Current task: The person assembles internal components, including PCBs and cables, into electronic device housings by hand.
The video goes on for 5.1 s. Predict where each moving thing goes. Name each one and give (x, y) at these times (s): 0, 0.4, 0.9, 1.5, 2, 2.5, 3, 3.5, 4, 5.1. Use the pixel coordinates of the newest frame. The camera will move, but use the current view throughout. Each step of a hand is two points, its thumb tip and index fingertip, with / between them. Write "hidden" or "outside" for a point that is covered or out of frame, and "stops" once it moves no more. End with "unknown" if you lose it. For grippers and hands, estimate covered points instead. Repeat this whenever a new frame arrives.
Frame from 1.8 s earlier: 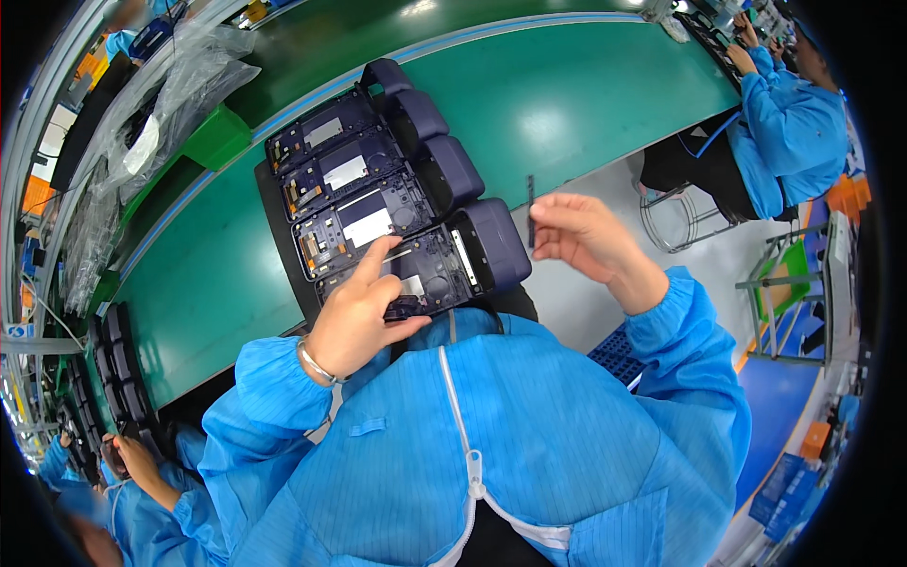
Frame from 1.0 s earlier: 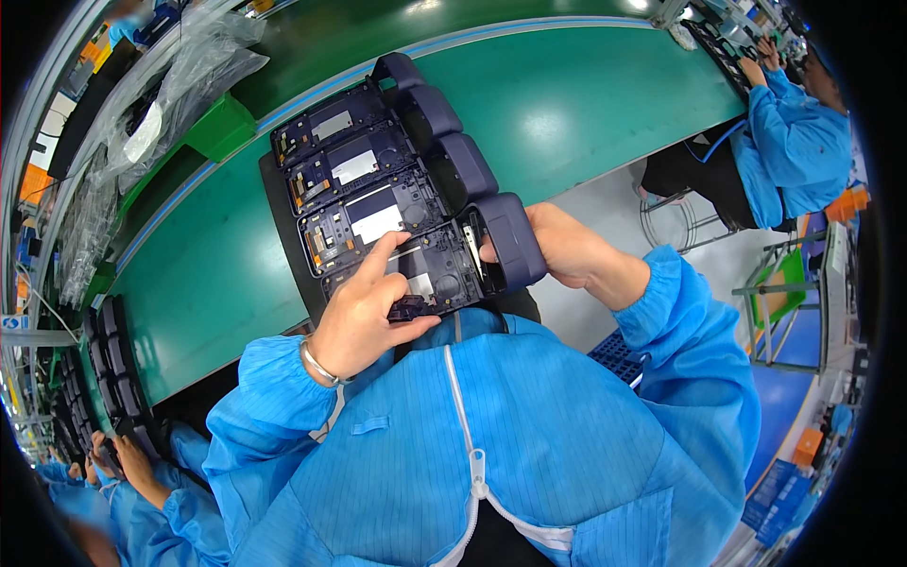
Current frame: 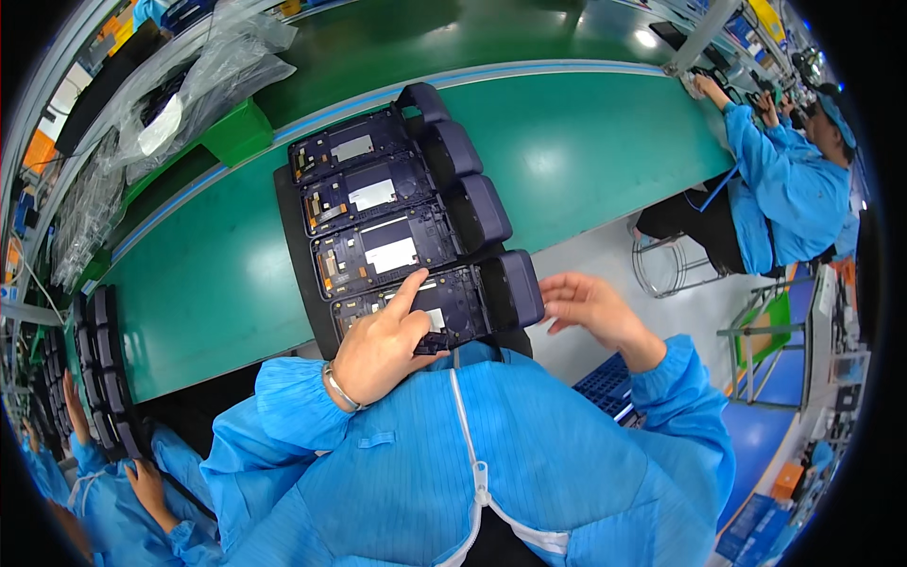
black foam tray: (390, 238) (392, 240) (417, 232) (627, 132) (650, 130) stops
dark purple device housing: (439, 308) (432, 312) (462, 302) (656, 174) (683, 171) stops
dark purple device housing: (407, 244) (407, 242) (439, 234) (649, 136) (665, 135) stops
dark purple device housing: (387, 186) (387, 184) (413, 175) (629, 101) (645, 103) stops
dark purple device housing: (364, 139) (365, 136) (387, 129) (602, 71) (622, 76) stops
black foam tray: (108, 369) (108, 369) (108, 369) (108, 369) (108, 369) (108, 369) (108, 369) (153, 359) (188, 361) (376, 250)
dark purple device housing: hidden hidden hidden hidden hidden hidden (186, 403) (189, 401) (235, 401) (405, 313)
dark purple device housing: hidden hidden hidden hidden hidden hidden (176, 345) (181, 346) (218, 342) (384, 246)
dark purple device housing: hidden hidden hidden hidden hidden hidden (175, 291) (176, 295) (203, 290) (369, 182)
dark purple device housing: hidden hidden hidden hidden hidden hidden (157, 252) (149, 255) (173, 254) (335, 138)
bunch of dark plastic strips: (432, 342) (253, 307) (287, 285) (571, 117) (578, 126) (443, 271) (292, 430) (218, 447) (257, 450) (287, 314)
left hand: (438, 352)/(409, 339) (284, 297)/(271, 276) (333, 264)/(327, 243) (591, 113)/(578, 131) (599, 127)/(600, 143) (529, 233)/(530, 248) (286, 414)/(306, 407) (216, 431)/(224, 428) (270, 435)/(276, 435) (312, 300)/(328, 282)
right hand: (551, 299)/(539, 285) (516, 300)/(497, 290) (543, 272)/(531, 262) (680, 197)/(673, 188) (682, 193)/(684, 187) (507, 228)/(491, 213) (363, 258)/(350, 259) (306, 324)/(299, 330) (286, 302)/(283, 288) (466, 203)/(455, 194)

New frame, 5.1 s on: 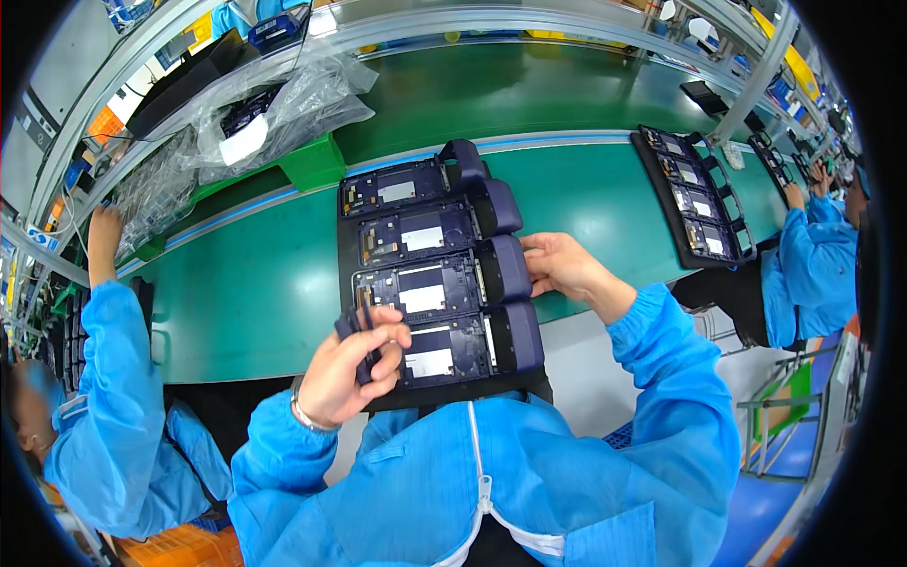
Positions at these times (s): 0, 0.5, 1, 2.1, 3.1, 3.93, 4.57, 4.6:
bunch of dark plastic strips: (359, 337) (427, 256) (405, 235) (373, 198) (396, 190) (390, 186) hidden hidden
thin dark plastic strip: hidden hidden (462, 224) (510, 154) (469, 141) hidden hidden hidden
left hand: (385, 330)/(399, 315) (455, 268)/(474, 255) (448, 241)/(448, 238) (392, 218)/(380, 182) (414, 201)/(400, 184) (415, 201)/(392, 192) (411, 204)/(406, 184) (409, 203)/(404, 184)
right hand: (522, 260)/(512, 249) (456, 228)/(445, 223) (477, 204)/(470, 195) (508, 158)/(505, 163) (477, 142)/(474, 146) (445, 156)/(441, 159) (445, 190)/(434, 178) (446, 191)/(437, 177)

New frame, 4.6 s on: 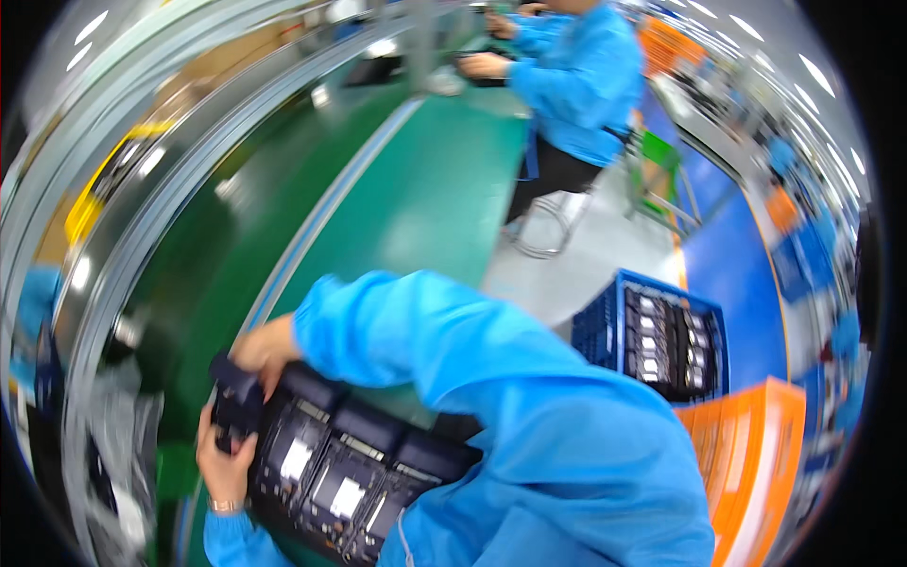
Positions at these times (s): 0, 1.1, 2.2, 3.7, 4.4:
dark purple device housing: (237, 398) hidden (245, 421) stops
bunch of dark plastic strips: hidden (268, 426) (289, 452) (300, 444) (296, 451)
thin dark plastic strip: hidden hidden (316, 428) (305, 344) hidden
left hand: (263, 421)/(244, 410) (285, 404)/(291, 404) (306, 438)/(306, 434) (325, 452)/(291, 452) (317, 449)/(292, 448)
right hand: (276, 379)/(259, 373) (275, 410)/(271, 406) (300, 413)/(286, 408) (309, 351)/(319, 348) (317, 378)/(312, 380)

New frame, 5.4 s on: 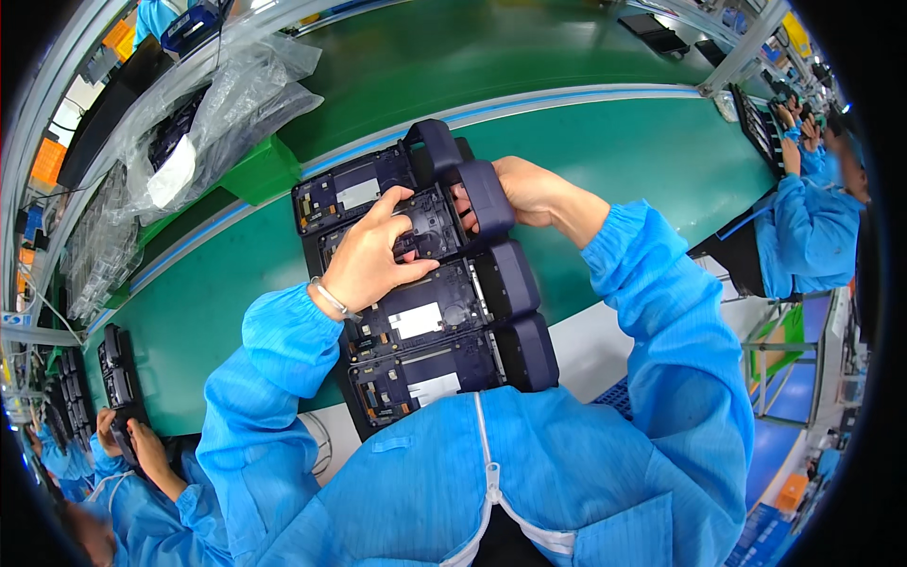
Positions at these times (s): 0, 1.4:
dark purple device housing: (424, 227) (410, 248)
left hand: (429, 263)/(409, 244) (459, 244)/(472, 245)
right hand: (459, 190)/(456, 192) (487, 206)/(477, 194)

